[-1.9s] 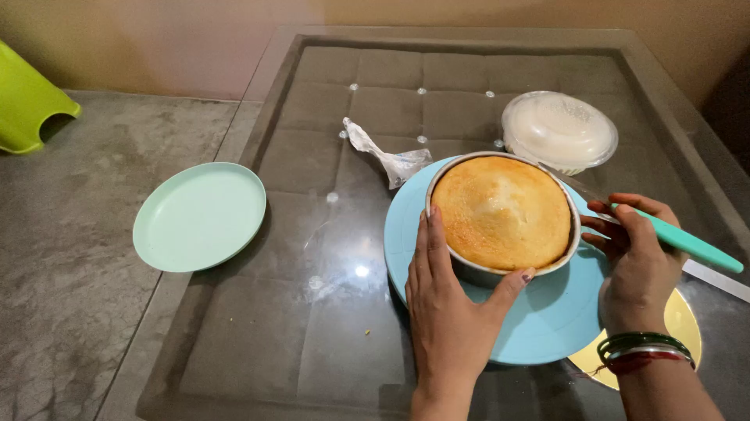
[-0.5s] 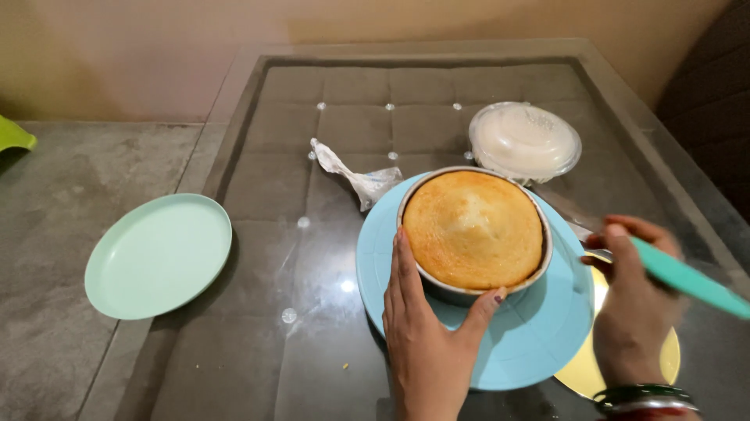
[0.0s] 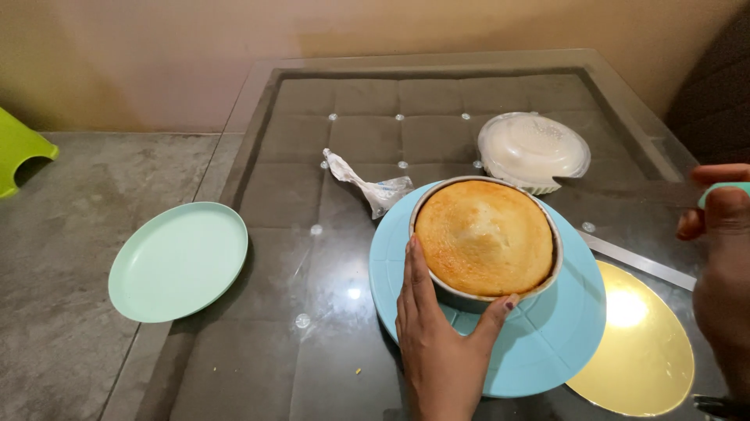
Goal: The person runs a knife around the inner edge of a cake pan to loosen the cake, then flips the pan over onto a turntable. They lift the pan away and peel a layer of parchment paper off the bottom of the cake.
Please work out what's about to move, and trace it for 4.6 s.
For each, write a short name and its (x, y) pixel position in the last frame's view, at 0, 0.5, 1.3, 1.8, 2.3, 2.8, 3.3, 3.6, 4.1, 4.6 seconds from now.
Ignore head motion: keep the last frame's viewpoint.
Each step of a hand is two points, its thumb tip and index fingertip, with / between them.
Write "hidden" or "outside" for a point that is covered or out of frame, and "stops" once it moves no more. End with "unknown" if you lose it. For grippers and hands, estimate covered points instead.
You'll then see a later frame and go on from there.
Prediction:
knife with green handle: (680, 195) (653, 201) (655, 207) (645, 208) (616, 210) (620, 222) (617, 208) (617, 199) (612, 193) (608, 199)
right hand: (727, 181)/(704, 176) (686, 181)/(659, 191) (683, 180)/(661, 202) (649, 193)/(635, 200) (595, 205)/(580, 217) (560, 250)/(565, 224) (561, 242)/(566, 219) (568, 229)/(565, 207) (607, 195)/(614, 173) (612, 201)/(647, 133)

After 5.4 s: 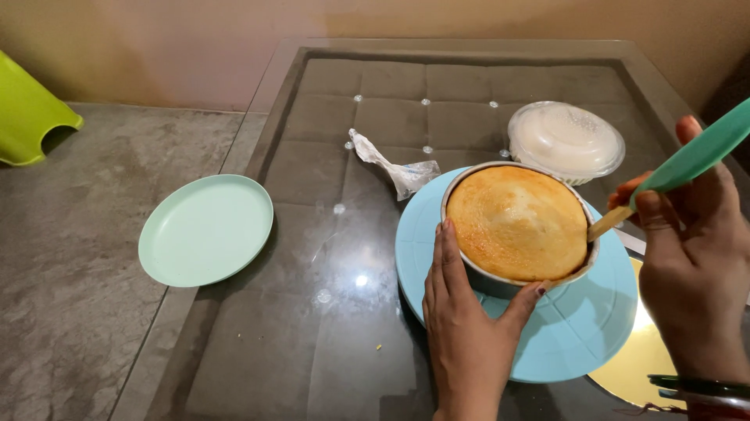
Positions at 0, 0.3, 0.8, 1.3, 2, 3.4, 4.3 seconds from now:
knife with green handle: (647, 191) (658, 188) (657, 186) (653, 184) (658, 194) (688, 201) (674, 202)
left hand: (542, 288)/(439, 224) (542, 289)/(438, 225) (541, 286)/(438, 223) (545, 287)/(440, 226) (540, 285)/(440, 223) (551, 291)/(450, 234) (555, 288)/(452, 238)
right hand: (645, 193)/(691, 130) (660, 192)/(702, 122) (645, 193)/(678, 138) (645, 189)/(669, 137) (637, 204)/(623, 182) (672, 174)/(659, 196) (641, 178)/(635, 203)

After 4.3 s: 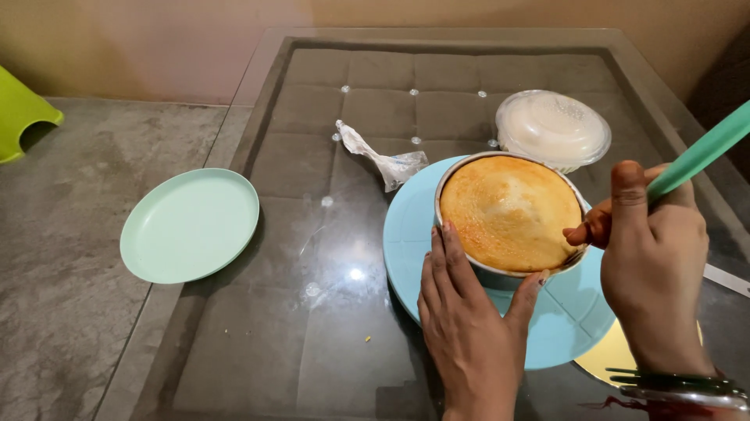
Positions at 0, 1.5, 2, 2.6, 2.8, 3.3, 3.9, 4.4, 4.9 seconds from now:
knife with green handle: (659, 188) (679, 196) (667, 194) (649, 183) (648, 181) (642, 185) (638, 191) (644, 163) (645, 176)
left hand: (543, 277)/(440, 229) (528, 274)/(437, 215) (549, 278)/(450, 235) (540, 280)/(449, 212) (546, 279)/(449, 214) (553, 282)/(449, 220) (551, 280)/(450, 221) (566, 285)/(460, 215) (549, 279)/(449, 216)
right hand: (627, 164)/(621, 191) (740, 169)/(683, 194) (674, 156)/(668, 164) (596, 200)/(609, 204) (604, 206)/(609, 216) (601, 223)/(604, 220) (586, 221)/(599, 235) (586, 200)/(597, 196) (590, 201)/(595, 224)

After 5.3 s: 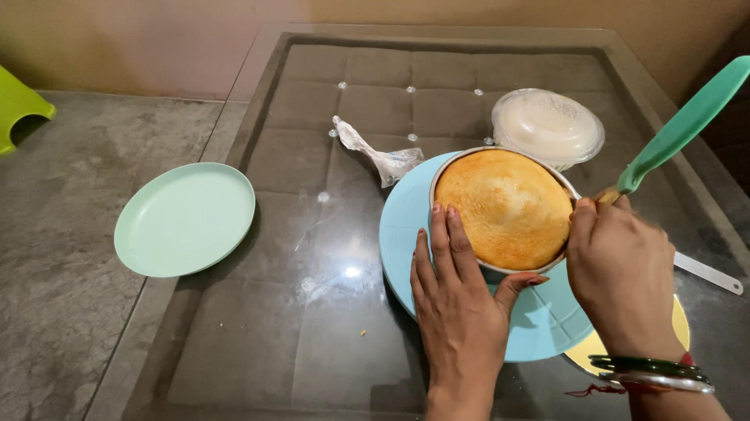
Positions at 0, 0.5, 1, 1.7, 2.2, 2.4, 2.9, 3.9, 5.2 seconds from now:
knife with green handle: (634, 174) (638, 169) (655, 203) (659, 191) (668, 224) (670, 195) (664, 187) (651, 178) (660, 184)
left hand: (543, 274)/(444, 211) (548, 282)/(423, 203) (546, 293)/(421, 192) (556, 278)/(433, 192) (557, 282)/(435, 193) (555, 284)/(434, 193) (558, 286)/(433, 191) (563, 284)/(435, 193) (576, 278)/(440, 203)
right hand: (583, 201)/(595, 234) (598, 184)/(603, 168) (602, 178)/(604, 214) (636, 139)/(622, 212) (739, 128)/(701, 204) (662, 145)/(638, 209) (653, 152)/(629, 203) (658, 144)/(630, 178) (656, 153)/(632, 194)

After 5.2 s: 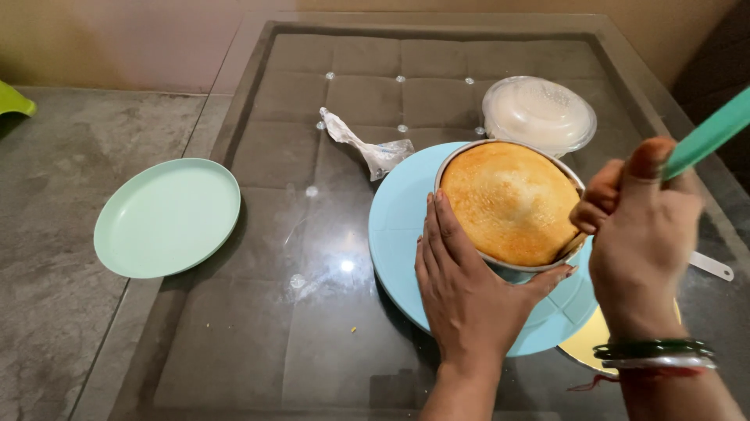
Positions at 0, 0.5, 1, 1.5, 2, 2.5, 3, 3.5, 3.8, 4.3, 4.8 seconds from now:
knife with green handle: (660, 174) (659, 181) (641, 165) (640, 165) (652, 171) (641, 176) (616, 178) (587, 189) (576, 191) (666, 175) (640, 148)
round metal pan with cake: (511, 207) (509, 206) (508, 204) (509, 201) (512, 203) (509, 203) (509, 203) (509, 203) (508, 202) (503, 197) (499, 195)
left hand: (571, 273)/(432, 196) (570, 263)/(432, 200) (570, 262)/(429, 199) (568, 260)/(433, 201) (567, 263)/(436, 200) (566, 261)/(435, 202) (565, 258)/(438, 205) (551, 263)/(440, 207) (560, 262)/(438, 206) (575, 261)/(439, 193) (551, 251)/(429, 182)
right hand: (656, 142)/(630, 185) (660, 147)/(628, 188) (609, 154)/(609, 193) (609, 138)/(606, 164) (624, 145)/(616, 189) (608, 149)/(599, 187) (572, 154)/(572, 184) (529, 171)/(547, 209) (524, 172)/(548, 215) (657, 127)/(637, 164) (619, 146)/(602, 163)

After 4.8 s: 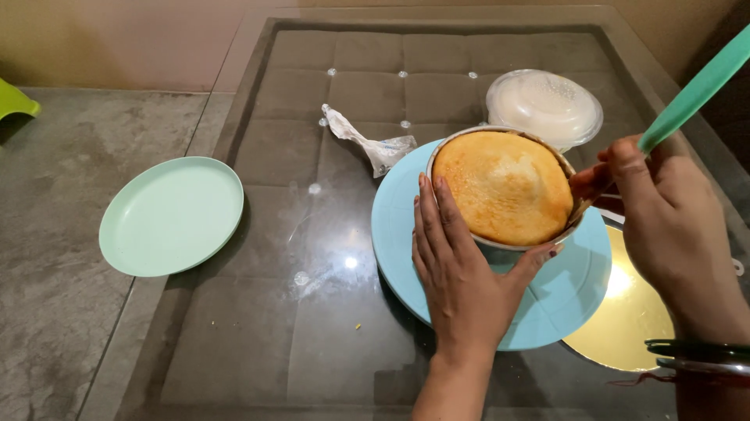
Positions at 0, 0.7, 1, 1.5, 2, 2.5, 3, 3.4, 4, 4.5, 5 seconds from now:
knife with green handle: (648, 141) (645, 147) (631, 155) (615, 160) (605, 168) (606, 167) (587, 195) (574, 199) (584, 193) (564, 187) (553, 184)
right hand: (626, 139)/(609, 157) (611, 148)/(614, 161) (595, 154)/(597, 170) (576, 165)/(579, 174) (560, 177)/(572, 181) (560, 179)/(568, 177) (570, 218)/(564, 192) (550, 225)/(539, 210) (555, 213)/(548, 205) (536, 208)/(530, 191) (520, 211)/(523, 191)

